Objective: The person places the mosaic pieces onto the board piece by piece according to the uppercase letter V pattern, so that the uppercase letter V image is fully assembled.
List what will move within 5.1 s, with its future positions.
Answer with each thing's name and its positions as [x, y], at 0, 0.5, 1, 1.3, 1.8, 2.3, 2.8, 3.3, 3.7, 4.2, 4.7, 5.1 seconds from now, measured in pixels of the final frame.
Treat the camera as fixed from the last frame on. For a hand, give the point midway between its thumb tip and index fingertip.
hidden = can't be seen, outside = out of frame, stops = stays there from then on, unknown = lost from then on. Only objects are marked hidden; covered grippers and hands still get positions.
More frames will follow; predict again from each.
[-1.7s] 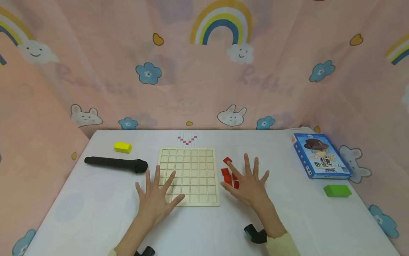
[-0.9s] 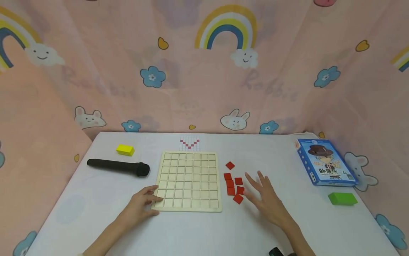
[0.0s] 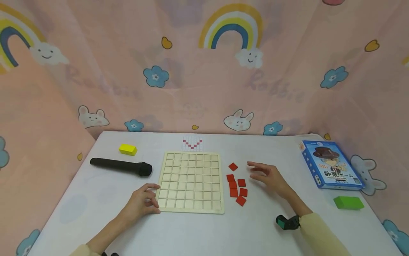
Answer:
red square mosaic tile: [233, 167] [233, 167] [233, 167] [233, 167] [235, 164] [237, 166] [234, 170] [227, 182] [221, 188] [209, 191] [200, 193] [194, 195]
right hand: [254, 168] [246, 163] [241, 163] [240, 164] [242, 162] [245, 163] [243, 169] [237, 181] [230, 188] [218, 190] [208, 192] [202, 193]

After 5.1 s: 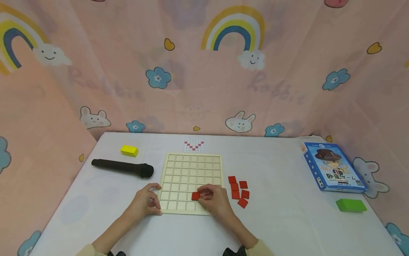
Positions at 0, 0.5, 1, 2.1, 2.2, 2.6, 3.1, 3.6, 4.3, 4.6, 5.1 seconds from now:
red square mosaic tile: [243, 184] [243, 184] [243, 184] [243, 184] [243, 184] [243, 184] [244, 182] [245, 181] [240, 182] [232, 182] [221, 182]
right hand: [204, 195] [200, 194] [210, 191] [257, 181] [255, 181] [251, 182] [251, 180] [255, 179] [249, 180] [241, 179] [230, 181]

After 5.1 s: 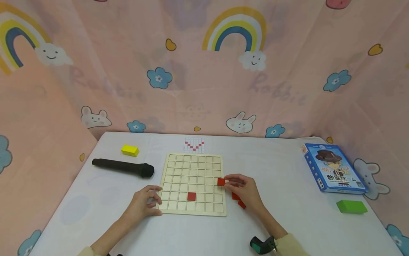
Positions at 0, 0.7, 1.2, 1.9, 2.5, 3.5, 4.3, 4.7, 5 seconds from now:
red square mosaic tile: [221, 182] [209, 182] [200, 184] [190, 186] [186, 187] stops
right hand: [231, 181] [219, 182] [209, 182] [198, 184] [194, 185] [195, 183] [240, 188] [252, 190] [258, 191]

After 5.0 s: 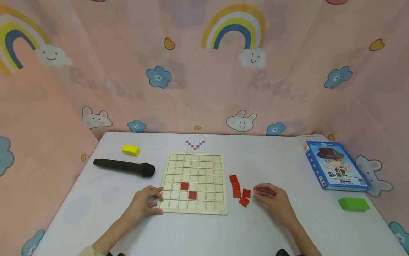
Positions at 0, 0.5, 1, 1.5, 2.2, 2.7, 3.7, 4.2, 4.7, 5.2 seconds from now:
red square mosaic tile: [247, 193] [247, 193] [247, 193] [247, 192] [251, 189] [250, 187] [231, 180] [215, 179] [198, 174] [186, 176]
right hand: [259, 189] [260, 191] [255, 191] [255, 191] [260, 187] [260, 185] [241, 179] [225, 178] [208, 173] [194, 175]

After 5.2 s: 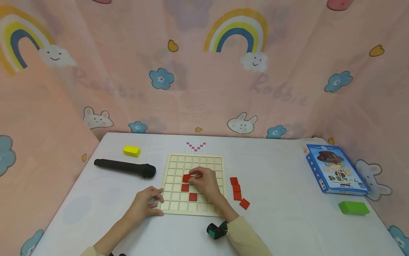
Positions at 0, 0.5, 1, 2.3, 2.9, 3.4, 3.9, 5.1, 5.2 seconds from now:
red square mosaic tile: [187, 178] [180, 179] stops
red square mosaic tile: [245, 204] [245, 204] [245, 204] [245, 204] [245, 204] [245, 203] [248, 204] [241, 196] [239, 194]
right hand: [195, 176] [188, 177] [188, 176] [217, 176] [250, 192] [252, 203] [255, 203] [249, 195] [247, 194]

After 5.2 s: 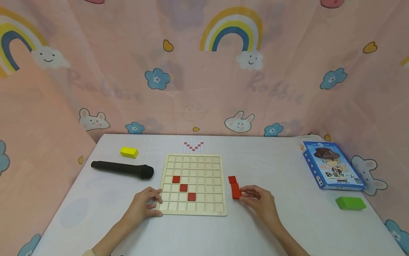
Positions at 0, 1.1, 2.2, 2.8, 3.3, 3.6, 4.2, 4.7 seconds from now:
red square mosaic tile: [237, 193] [208, 178] [186, 169] [177, 170] [173, 171] [171, 171] stops
right hand: [245, 193] [217, 177] [194, 167] [184, 168] [181, 169] [180, 168] [179, 168] [184, 167]

